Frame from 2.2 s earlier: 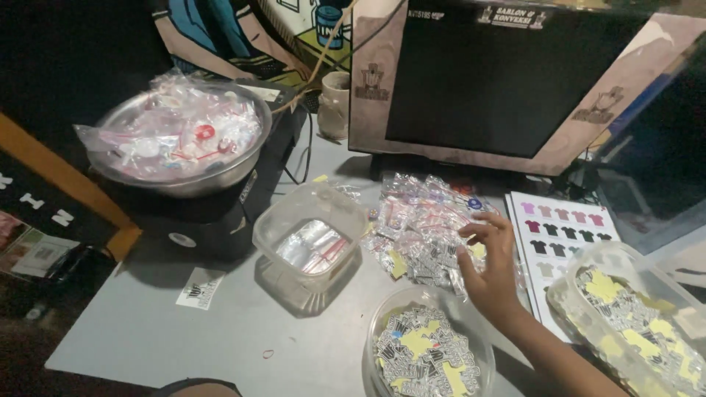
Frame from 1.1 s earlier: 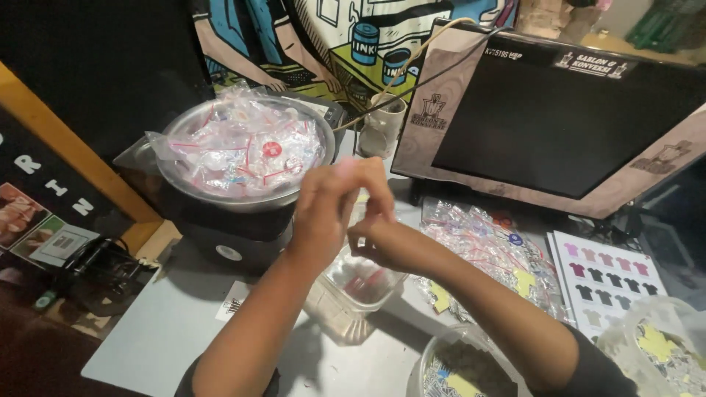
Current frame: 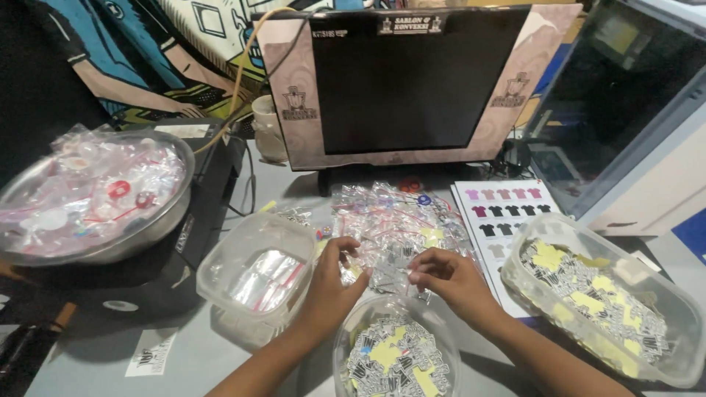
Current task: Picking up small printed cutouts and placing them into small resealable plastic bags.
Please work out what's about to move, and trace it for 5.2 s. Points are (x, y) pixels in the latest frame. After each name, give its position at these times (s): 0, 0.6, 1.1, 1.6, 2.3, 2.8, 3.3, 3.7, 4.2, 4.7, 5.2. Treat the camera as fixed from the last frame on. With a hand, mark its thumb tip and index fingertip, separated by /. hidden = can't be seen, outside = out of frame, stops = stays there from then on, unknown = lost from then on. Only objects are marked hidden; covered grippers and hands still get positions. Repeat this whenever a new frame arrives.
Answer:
small clear zip bag with red seal: (392, 278) (410, 302) (404, 296) (410, 306) (409, 306) (413, 315) (411, 313) (408, 300) (408, 282) (408, 294) (400, 295)
left hand: (368, 270)/(361, 252) (417, 316)/(406, 318) (416, 304)/(413, 310) (409, 309)/(399, 314) (407, 312)/(398, 315) (410, 320)/(400, 324) (406, 318)/(397, 322) (420, 317)/(397, 280) (393, 274)/(385, 290) (421, 315)/(415, 266) (416, 306)/(402, 275)
right hand: (409, 278)/(409, 272) (411, 307)/(418, 283) (416, 298)/(421, 286) (415, 307)/(422, 316) (414, 309)/(418, 317) (414, 323)/(431, 330) (418, 322)/(436, 330) (427, 299)/(421, 295) (429, 280)/(424, 277) (420, 292)/(422, 290) (419, 305)/(407, 297)

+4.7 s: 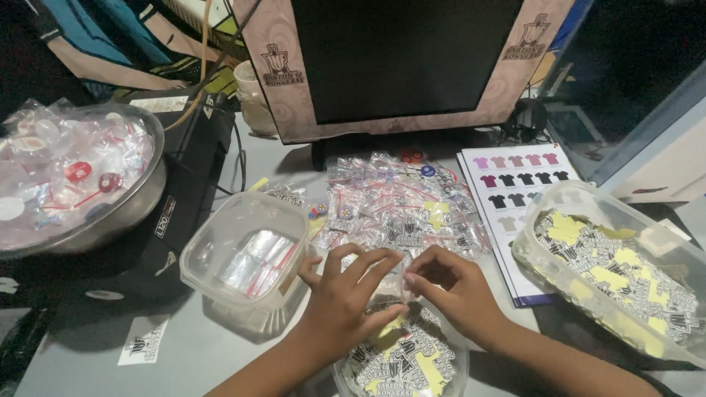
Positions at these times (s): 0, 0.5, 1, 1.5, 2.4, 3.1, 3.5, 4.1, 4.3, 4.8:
small clear zip bag with red seal: (392, 283) (383, 285) (379, 288) (387, 295) (394, 301) (388, 273) (387, 263) (380, 281) stops
left hand: (405, 306)/(397, 254) (400, 297)/(384, 264) (404, 303)/(376, 266) (396, 295)/(380, 297) (392, 302)/(376, 316) (368, 262)/(367, 251) (362, 259)/(356, 239) (401, 297)/(389, 264) (400, 297)/(388, 266) (400, 297)/(390, 261)
right hand: (405, 280)/(408, 278) (403, 295)/(392, 286) (411, 281)/(396, 283) (398, 293)/(395, 286) (401, 305)/(403, 296) (410, 284)/(408, 276) (415, 269)/(414, 269) (405, 284)/(400, 286) (406, 286)/(398, 286) (406, 293)/(400, 291)

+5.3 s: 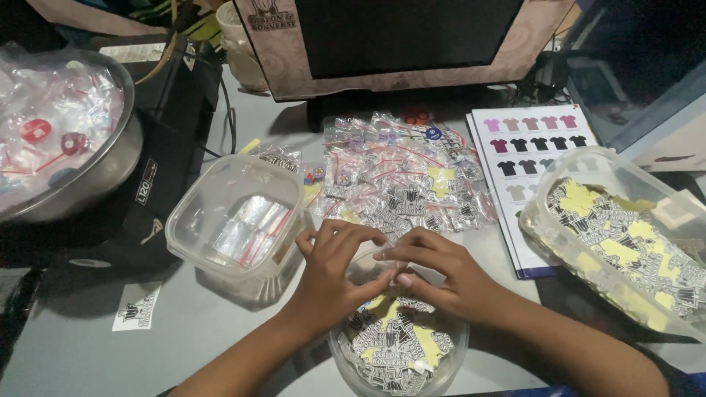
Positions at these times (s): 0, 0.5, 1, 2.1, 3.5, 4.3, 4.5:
small clear zip bag with red seal: (373, 265) (366, 265) (365, 262) (372, 264) (380, 267) (389, 277) (383, 278)
black-and-white logo cutout: hidden hidden (405, 292) (405, 262) (385, 267) (389, 279) (381, 280)
left hand: (393, 274)/(385, 246) (386, 276)/(377, 249) (384, 275)/(376, 247) (387, 279)/(379, 247) (389, 278)/(387, 252) (400, 290)/(398, 256) (395, 287)/(390, 257)
right hand: (400, 277)/(380, 256) (408, 327)/(409, 307) (403, 291)/(400, 288) (407, 258)/(408, 250) (401, 267)/(401, 258) (401, 270)/(405, 266) (397, 276)/(393, 266)

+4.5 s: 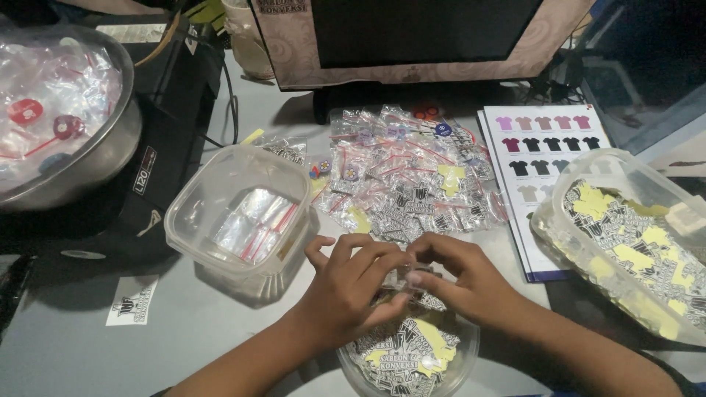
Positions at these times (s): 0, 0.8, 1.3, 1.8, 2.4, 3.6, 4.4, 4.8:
small clear zip bag with red seal: (395, 280) (401, 281) (372, 260) (368, 253) (368, 250) (388, 276) (396, 278) (392, 266)
black-and-white logo cutout: (393, 282) (396, 286) (364, 258) (361, 251) (361, 248) (381, 280) hidden hidden
black-and-white logo cutout: hidden hidden hidden hidden (419, 275) (417, 257) (410, 268) (393, 265)
left hand: (407, 290)/(404, 259) (412, 291)/(413, 255) (389, 273)/(388, 233) (385, 266)/(383, 228) (385, 267)/(380, 226) (405, 286)/(403, 240) (412, 291)/(410, 248) (393, 277)/(397, 250)
right hand: (410, 278)/(405, 268) (412, 275)/(411, 273) (408, 279)/(408, 275) (383, 318)/(383, 305) (420, 272)/(411, 271) (411, 266)/(398, 251) (401, 276)/(402, 265) (405, 267)/(414, 263)

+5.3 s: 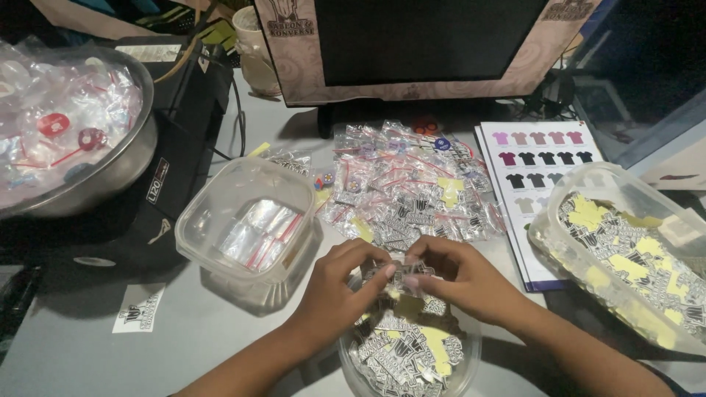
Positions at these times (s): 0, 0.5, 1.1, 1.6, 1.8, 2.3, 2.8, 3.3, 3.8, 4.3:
small clear zip bag with red seal: (398, 272) (394, 263) (393, 263) (388, 259) (394, 265) (400, 260) (396, 255) (398, 259) (391, 275) (375, 263)
black-and-white logo cutout: (398, 271) (392, 263) (389, 263) (384, 258) (390, 264) (394, 258) (391, 255) (393, 258) (378, 278) (366, 266)
left hand: (393, 269)/(389, 269) (384, 263)/(385, 248) (395, 278)/(391, 248) (391, 273)/(387, 241) (395, 280)/(392, 247) (379, 264)/(387, 245) (378, 259)/(384, 243) (399, 285)/(386, 228) (402, 290)/(392, 252) (395, 277)/(384, 238)
right hand: (406, 280)/(406, 273) (414, 266)/(412, 258) (416, 261)/(417, 259) (413, 271)/(416, 267) (408, 271)/(419, 270) (409, 270)/(421, 273) (418, 267)/(413, 262) (416, 263)/(415, 253) (420, 262)/(403, 261) (394, 321)/(393, 300)

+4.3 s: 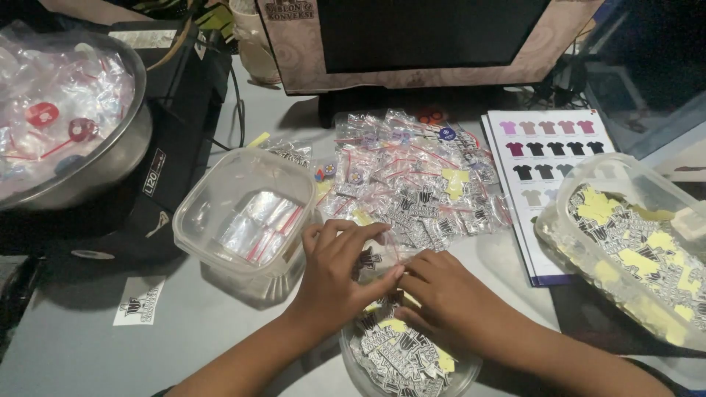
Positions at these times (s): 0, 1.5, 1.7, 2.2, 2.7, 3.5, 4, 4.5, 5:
small clear zip bag with red seal: (378, 257) (400, 275) (400, 279) (405, 284) (403, 277) (399, 263) (396, 261) stops
black-and-white logo cutout: hidden (414, 266) (417, 264) (417, 276) (410, 271) (402, 263) (397, 261) stops
left hand: (399, 271)/(387, 231) (415, 288)/(411, 246) (418, 291)/(412, 247) (422, 291)/(411, 255) (417, 291)/(405, 251) (392, 265)/(383, 227) (391, 260)/(384, 230) (384, 252)/(378, 225) (388, 252)/(384, 226)
right hand: (397, 315)/(396, 293) (413, 264)/(407, 259) (408, 272)/(401, 262) (408, 275)/(414, 275) (409, 274)/(412, 274) (416, 263)/(426, 262) (417, 263)/(410, 256) (419, 257)/(420, 257) (413, 266)/(419, 261)

